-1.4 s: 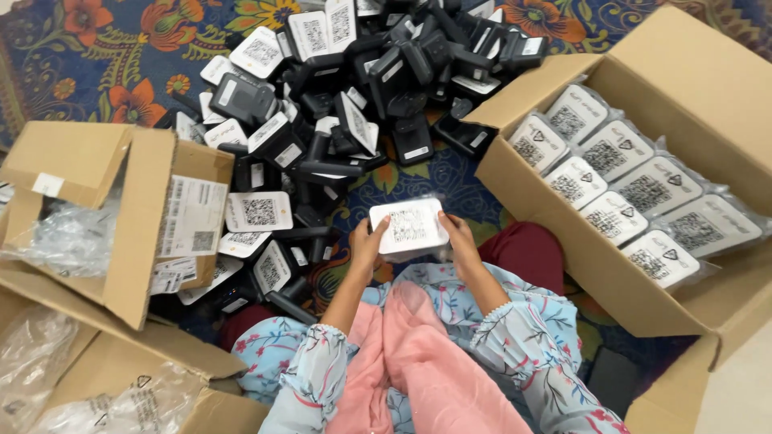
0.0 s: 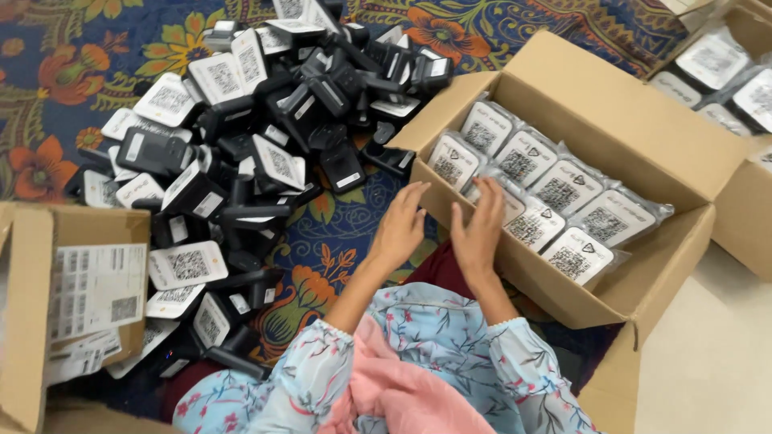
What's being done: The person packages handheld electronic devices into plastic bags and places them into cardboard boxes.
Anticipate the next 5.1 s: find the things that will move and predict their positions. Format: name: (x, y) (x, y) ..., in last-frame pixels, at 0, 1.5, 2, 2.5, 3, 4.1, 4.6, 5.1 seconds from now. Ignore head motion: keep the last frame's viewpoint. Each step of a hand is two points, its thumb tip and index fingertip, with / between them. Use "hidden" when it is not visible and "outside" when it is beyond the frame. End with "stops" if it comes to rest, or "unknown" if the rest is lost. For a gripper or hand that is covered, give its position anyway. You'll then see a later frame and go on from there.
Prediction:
black device with white QR face: (388, 154) (388, 154) (388, 154) (388, 154) (388, 154) (388, 154) (388, 156) (374, 188)
clear plastic bag: hidden outside (195, 312) (314, 301) (318, 307) (316, 310) (312, 305) (318, 316)
left hand: (422, 213)/(427, 183) outside (189, 317)/(198, 296) (266, 285)/(264, 283) (292, 303)/(294, 284) (310, 300)/(316, 269) (305, 287)/(319, 264) (327, 307)/(317, 293)
right hand: (456, 205)/(478, 180) outside (256, 327)/(261, 293) (340, 264)/(339, 261) (335, 279)/(331, 265) (352, 225)/(357, 210) (398, 192)/(408, 150) (382, 221)/(393, 187)

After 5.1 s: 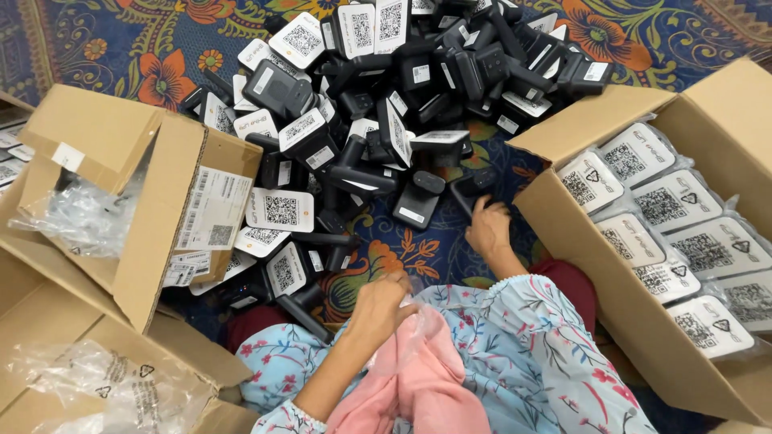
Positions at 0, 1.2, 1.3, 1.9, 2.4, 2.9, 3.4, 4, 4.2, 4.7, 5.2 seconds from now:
black device with white QR face: (473, 193) (419, 312) (413, 316) (418, 293) (419, 299) (390, 295) (401, 273) (410, 292) (410, 296) (413, 291) (406, 265)
clear plastic bag: (404, 316) (370, 323) (378, 309) (403, 268) (443, 289) (400, 278) (410, 251) (410, 275) (410, 281) (413, 286) (409, 269)
left hand: (415, 310)/(408, 292) (413, 277)/(424, 270) (404, 270)/(417, 266) (445, 328)/(463, 295) (479, 330)/(500, 300) (359, 269)/(371, 251) (368, 253)/(345, 216) (393, 271)/(396, 270) (401, 271)/(406, 266) (415, 289)/(409, 268) (388, 253)/(380, 240)
right hand: (469, 228)/(491, 196) (449, 318)/(435, 296) (443, 321)/(430, 301) (450, 319)/(447, 310) (429, 315)/(441, 289) (423, 310)/(417, 282) (444, 264)/(472, 223) (421, 263)/(415, 259) (409, 269)/(407, 260) (413, 255)/(407, 254) (437, 271)/(435, 273)

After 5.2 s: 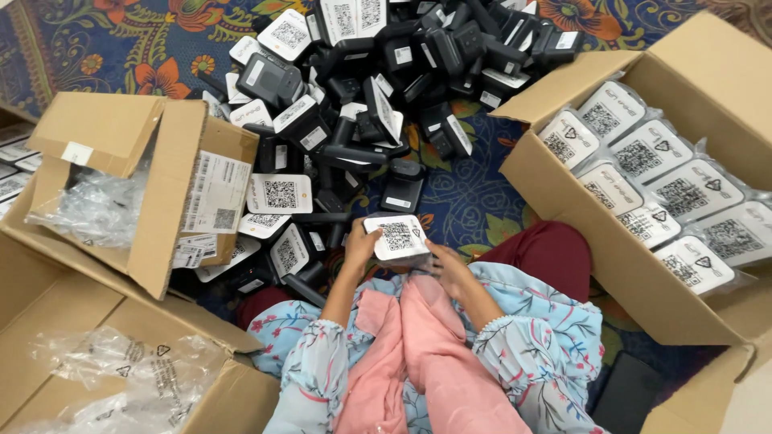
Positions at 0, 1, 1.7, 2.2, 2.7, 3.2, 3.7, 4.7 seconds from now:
black device with white QR face: (398, 239) (656, 247) (646, 236) (644, 237) (650, 239) (643, 234) (647, 249) (647, 249)
clear plastic bag: (401, 242) (657, 244) (647, 234) (645, 235) (650, 237) (644, 231) (647, 249) (647, 249)
left hand: (380, 229)/(372, 220) (602, 226)/(621, 206) (598, 225)/(625, 205) (594, 223)/(623, 196) (591, 224)/(627, 204) (608, 232)/(628, 208) (401, 229)/(399, 190) (82, 412)/(80, 393)
right hand: (427, 242)/(427, 247) (636, 252)/(701, 231) (626, 243)/(657, 220) (615, 233)/(653, 212) (635, 244)/(653, 230) (612, 242)/(643, 214) (411, 222)/(414, 204) (139, 432)/(137, 421)

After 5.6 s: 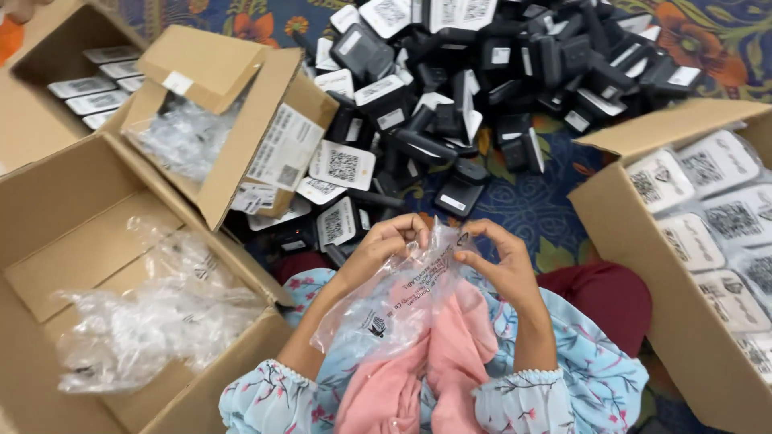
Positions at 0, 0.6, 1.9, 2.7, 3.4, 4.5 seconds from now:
black device with white QR face: (520, 145) (520, 145) (520, 145) (520, 145) (520, 145) (554, 196)
clear plastic bag: (396, 289) (455, 249) (493, 259) (481, 258) (450, 234) (466, 206)
left hand: (404, 253)/(418, 247) (439, 214)/(444, 215) (433, 262)/(457, 248) (444, 250)/(457, 234) (453, 219)/(462, 201) (439, 198)/(465, 177)
right hand: (458, 256)/(468, 228) (483, 253)/(489, 251) (540, 242)/(534, 241) (520, 246)/(530, 256) (477, 225)/(484, 203) (562, 231)/(564, 215)

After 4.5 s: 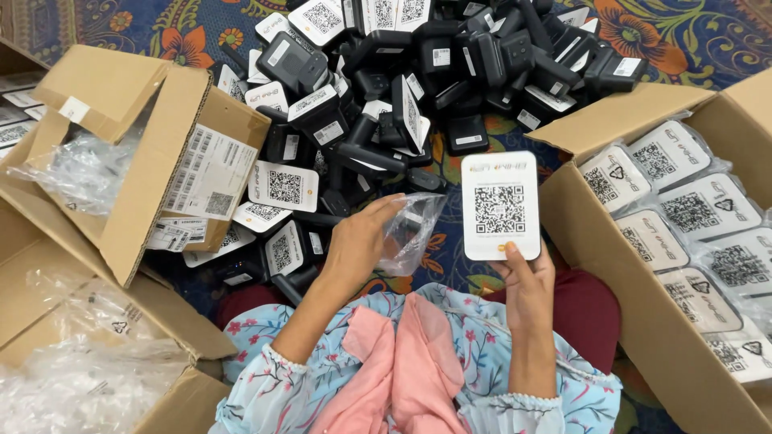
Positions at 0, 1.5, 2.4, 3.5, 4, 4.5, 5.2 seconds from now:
black device with white QR face: (499, 206) (404, 274) (389, 271) (401, 265) (418, 260) (528, 232) outside
clear plastic bag: (408, 231) (424, 272) (389, 261) (404, 250) (418, 258) (535, 229) outside
left hand: (379, 226)/(403, 200) (467, 288)/(498, 253) (358, 218)/(355, 213) (392, 226)/(386, 214) (417, 238)/(398, 236) (483, 244)/(481, 228) (710, 322)/(720, 305)
right hand: (510, 244)/(512, 226) (424, 278)/(436, 254) (451, 207)/(442, 190) (406, 229)/(411, 211) (439, 232)/(442, 231) (517, 250)/(559, 207) (754, 366)/outside

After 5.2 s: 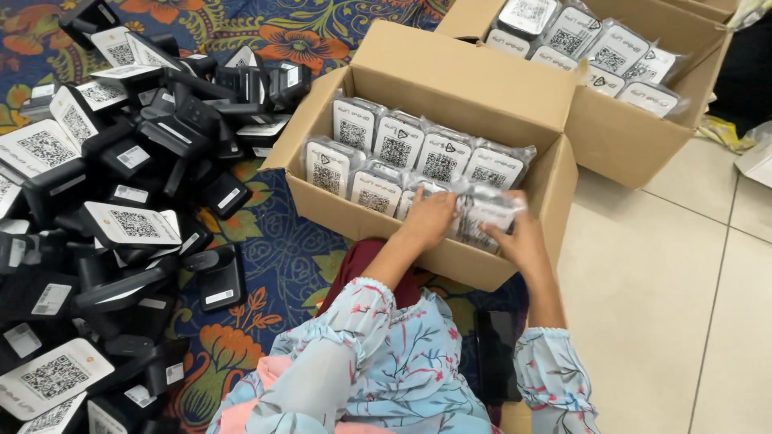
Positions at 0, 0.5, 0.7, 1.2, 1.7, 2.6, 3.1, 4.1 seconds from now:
black device with white QR face: (487, 218) (465, 217) (464, 224) stops
clear plastic bag: (487, 215) (465, 214) (465, 223) stops
clear plastic bag: hidden hidden hidden hidden outside outside outside (220, 331)
left hand: (453, 213)/(453, 197) (430, 223)/(442, 197) (355, 241)/(364, 210) outside outside outside outside (182, 331)/(165, 319)
right hand: (482, 225)/(502, 197) (460, 221)/(484, 192) (363, 235)/(366, 205) outside outside outside outside (206, 310)/(202, 286)

